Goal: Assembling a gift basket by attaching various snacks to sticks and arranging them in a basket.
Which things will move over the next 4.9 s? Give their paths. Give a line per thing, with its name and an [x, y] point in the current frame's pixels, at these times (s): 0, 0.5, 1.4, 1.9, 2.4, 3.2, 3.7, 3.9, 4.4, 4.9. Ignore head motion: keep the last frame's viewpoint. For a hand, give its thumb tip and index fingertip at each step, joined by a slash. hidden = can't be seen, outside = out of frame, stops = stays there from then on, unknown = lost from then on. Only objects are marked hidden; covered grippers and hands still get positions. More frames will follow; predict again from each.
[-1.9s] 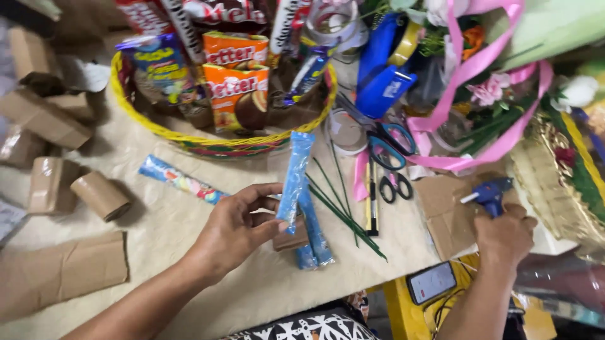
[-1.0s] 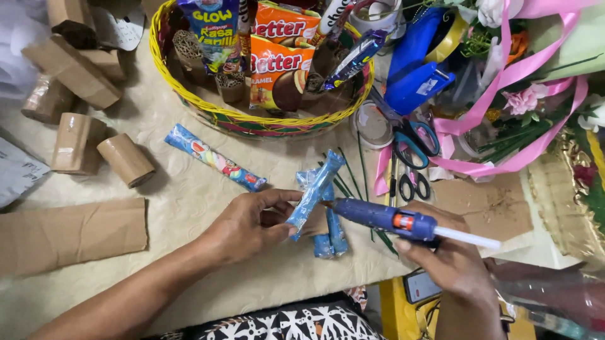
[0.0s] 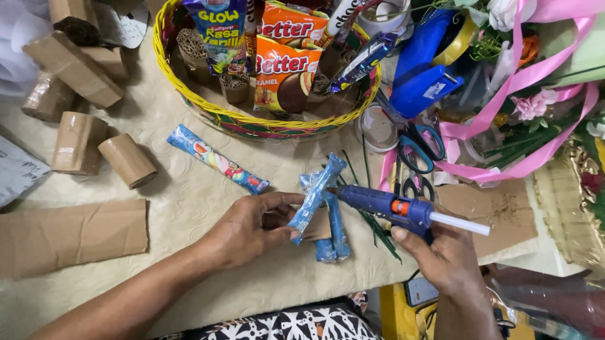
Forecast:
blue snack stick packet: [317, 196] [317, 197] [314, 189] [310, 189] [309, 186] [300, 162] [291, 153] [291, 151] [289, 150] [285, 146]
blue hot glue gun: [388, 207] [396, 201] [495, 203] [562, 248] [501, 209] [502, 219] stops
thin green stick: [368, 175] [368, 175] [368, 175] [368, 175] [368, 175] [386, 207] [301, 217] [296, 216] stops
left hand: [297, 235]/[307, 202] [297, 234]/[305, 201] [295, 226]/[305, 192] [289, 226]/[299, 194] [291, 224]/[299, 192] [294, 210]/[291, 178] [291, 204]/[286, 168] [289, 203]/[284, 167] stops
right hand: [399, 229]/[405, 213] [401, 226]/[408, 218] [495, 222]/[510, 214] [535, 273]/[564, 264] [505, 224]/[524, 215] [389, 197]/[387, 201] [306, 231]/[302, 231] [300, 231]/[298, 229] [297, 228]/[297, 228] [296, 230]/[295, 236]

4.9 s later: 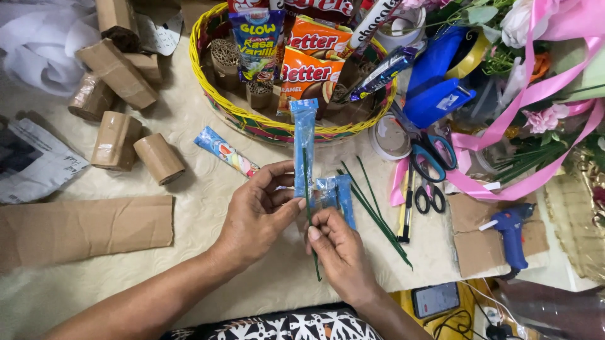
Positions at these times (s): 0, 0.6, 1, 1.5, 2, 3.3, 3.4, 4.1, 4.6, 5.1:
thin green stick: [310, 213] [494, 119] [410, 75] [408, 71] [404, 67] [404, 69] [404, 68] [524, 59] [329, 214] [310, 208]
right hand: [311, 230]/[309, 236] [440, 135]/[447, 131] [393, 86]/[399, 87] [387, 87]/[392, 91] [387, 86]/[392, 90] [385, 87]/[391, 93] [385, 86]/[390, 94] [472, 79]/[478, 84] [325, 231]/[323, 234] [307, 221]/[312, 230]

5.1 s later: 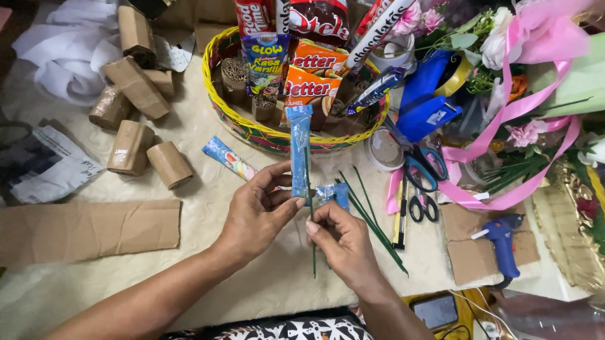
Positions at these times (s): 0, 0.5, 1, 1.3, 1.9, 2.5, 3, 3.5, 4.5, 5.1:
blue snack stick packet: [300, 153] [301, 152] [300, 151] [299, 150] [298, 150] [294, 155] [295, 157] [294, 155] [314, 181] [317, 182]
thin green stick: [311, 212] [309, 210] [308, 210] [307, 210] [307, 208] [305, 208] [304, 211] [300, 211] [295, 233] [298, 236]
left hand: [301, 201]/[297, 165] [301, 201]/[298, 165] [301, 200]/[298, 163] [302, 200]/[299, 163] [300, 200]/[298, 163] [304, 202]/[294, 166] [302, 204]/[293, 168] [298, 204]/[291, 168] [302, 223]/[310, 190] [307, 226]/[316, 184]
right hand: [308, 224]/[313, 232] [305, 221]/[309, 228] [304, 222]/[307, 228] [304, 220]/[307, 228] [304, 220]/[309, 229] [302, 216]/[309, 230] [302, 222]/[306, 232] [328, 221]/[322, 213] [377, 177]/[366, 171] [349, 185]/[332, 177]

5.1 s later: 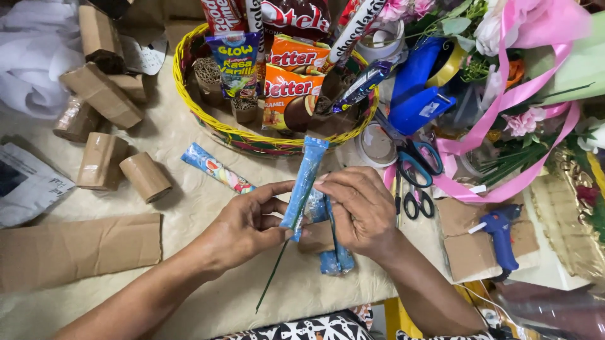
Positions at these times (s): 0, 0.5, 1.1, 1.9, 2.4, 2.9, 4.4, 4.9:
thin green stick: [285, 246] [285, 247] [284, 253] [283, 249] [282, 250] [281, 251] [279, 255] [278, 257]
right hand: [336, 189]/[318, 183] [328, 187]/[313, 182] [326, 189]/[310, 186] [322, 185]/[306, 188] [322, 186]/[307, 189] [320, 184]/[306, 188] [319, 186]/[304, 190] [316, 188]/[301, 191]

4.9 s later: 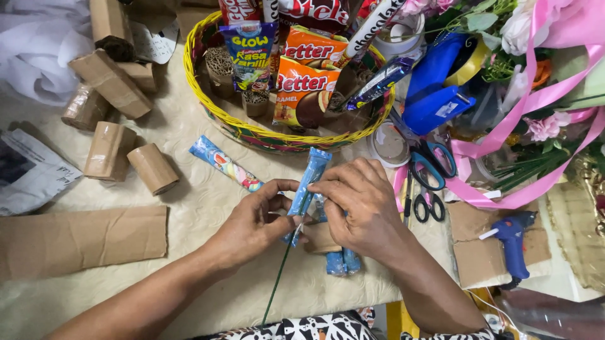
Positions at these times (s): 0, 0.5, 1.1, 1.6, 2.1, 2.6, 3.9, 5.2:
thin green stick: [285, 258] [282, 255] [281, 249] [281, 250] [281, 250] [283, 250] [281, 247] [279, 244]
left hand: [300, 222]/[308, 189] [299, 219]/[309, 189] [301, 215]/[304, 190] [299, 217]/[304, 192] [299, 216]/[305, 191] [299, 218]/[308, 192] [298, 214]/[307, 188] [294, 211]/[305, 185]
right hand: [327, 189]/[312, 192] [327, 190]/[311, 195] [496, 128]/[485, 115] [472, 83]/[474, 111] [467, 87]/[466, 85] [468, 111]/[468, 112] [452, 107]/[444, 120] [460, 115]/[463, 121]

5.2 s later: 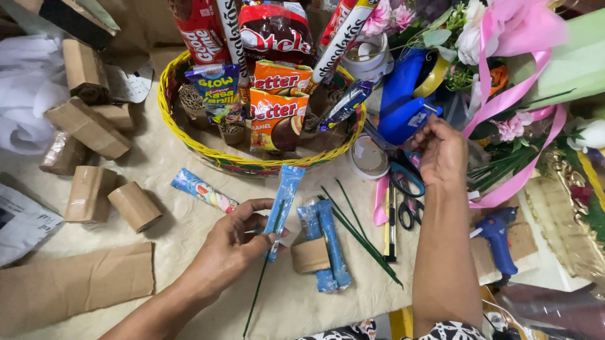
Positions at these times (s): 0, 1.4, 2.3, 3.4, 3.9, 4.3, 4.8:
blue snack stick packet: [282, 211] [283, 212] [281, 210] [279, 210] [279, 205] [285, 209] [295, 207]
thin green stick: [263, 269] [262, 270] [262, 268] [260, 268] [259, 267] [248, 282] [252, 302]
left hand: [274, 234]/[284, 207] [274, 237]/[285, 209] [274, 236]/[283, 209] [271, 235]/[281, 207] [267, 234]/[278, 203] [266, 244]/[270, 201] [292, 235]/[299, 188]
right hand: [428, 124]/[431, 129] [418, 121]/[416, 133] [418, 121]/[412, 136] [417, 129]/[411, 137] [432, 119]/[424, 134] [422, 128]/[417, 134] [421, 136]/[414, 140]

